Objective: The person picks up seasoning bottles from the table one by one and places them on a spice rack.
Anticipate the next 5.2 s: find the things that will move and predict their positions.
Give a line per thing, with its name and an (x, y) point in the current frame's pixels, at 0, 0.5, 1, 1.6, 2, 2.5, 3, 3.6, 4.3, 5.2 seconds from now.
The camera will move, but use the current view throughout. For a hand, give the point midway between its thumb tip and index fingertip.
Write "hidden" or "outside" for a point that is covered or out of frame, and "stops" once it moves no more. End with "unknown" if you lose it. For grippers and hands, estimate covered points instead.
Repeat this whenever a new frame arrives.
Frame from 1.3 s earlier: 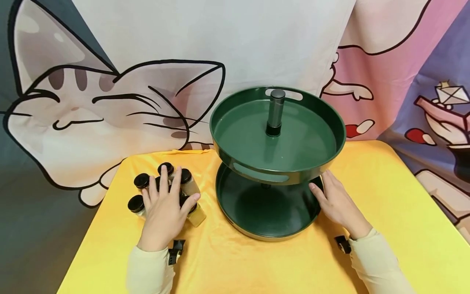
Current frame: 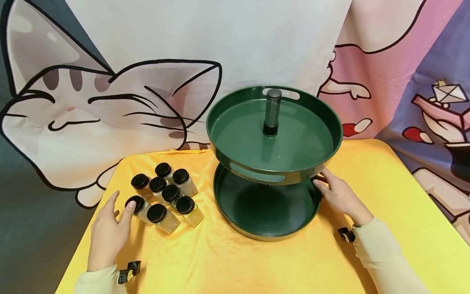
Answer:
black-lidded jar of pale seasoning: (140, 208) (140, 208) (139, 207) (139, 206) (137, 208) (127, 208) (123, 202) (133, 188) (160, 178) (199, 167)
left hand: (120, 196) (130, 200) (136, 203) (136, 203) (134, 205) (123, 203) (118, 195) (129, 183) (158, 173) (198, 160)

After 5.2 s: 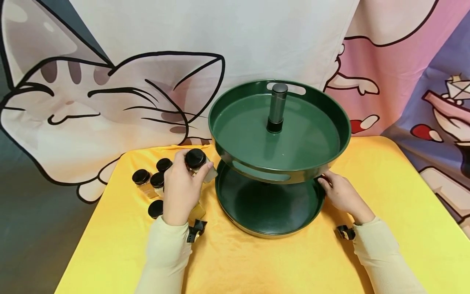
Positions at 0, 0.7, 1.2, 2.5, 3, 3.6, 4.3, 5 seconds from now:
black-lidded jar of pale seasoning: (201, 164) (221, 162) (225, 166) stops
left hand: (200, 157) (222, 155) (225, 158) (227, 160) (227, 160) (217, 158) (183, 172) (158, 192)

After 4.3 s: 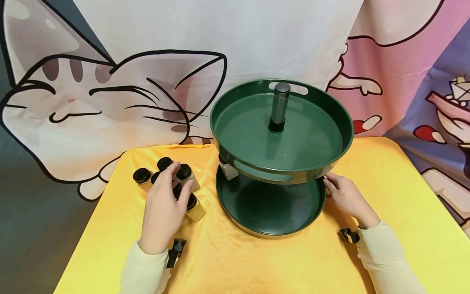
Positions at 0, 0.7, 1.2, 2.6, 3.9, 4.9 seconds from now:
black-lidded jar of brown seasoning: (163, 213) (163, 213) (163, 213) (162, 213) (148, 202) (175, 178)
left hand: (184, 172) (158, 191) (160, 200) (160, 208) (146, 197) (176, 172)
right hand: (323, 174) (322, 175) (322, 178) (323, 183) stops

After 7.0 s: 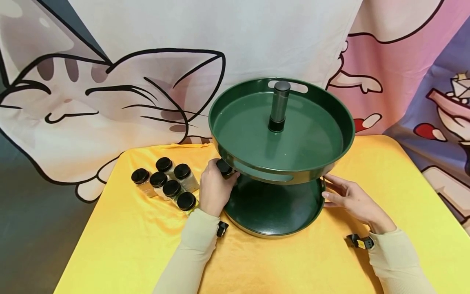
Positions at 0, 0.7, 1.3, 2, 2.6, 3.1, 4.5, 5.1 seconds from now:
left hand: (229, 167) (230, 166) (221, 166) (198, 178) (180, 196) (182, 204) (189, 206) (188, 206)

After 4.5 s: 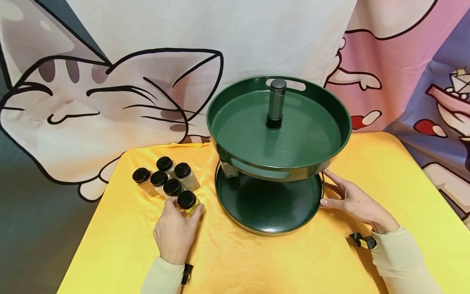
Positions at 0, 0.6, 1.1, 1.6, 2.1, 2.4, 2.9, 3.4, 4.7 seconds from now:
black-lidded jar of yellow seasoning: (190, 203) (190, 204) (191, 205) (194, 202) (198, 195) (203, 189) (209, 183) (217, 180) (226, 179)
left hand: (189, 204) (188, 204) (190, 204) (193, 200) (196, 192) (201, 187) (207, 182) (218, 181) (226, 178)

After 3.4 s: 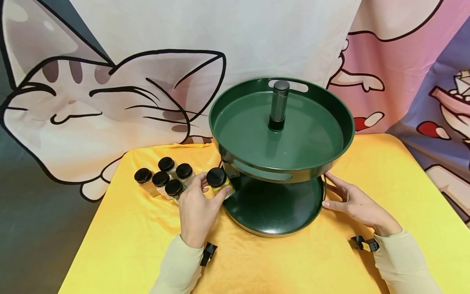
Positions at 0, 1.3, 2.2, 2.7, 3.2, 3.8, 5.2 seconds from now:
black-lidded jar of yellow seasoning: (220, 181) (228, 180) (228, 179) (228, 175) stops
left hand: (219, 182) (228, 179) (228, 178) (221, 179) (201, 185) (175, 189) (176, 192)

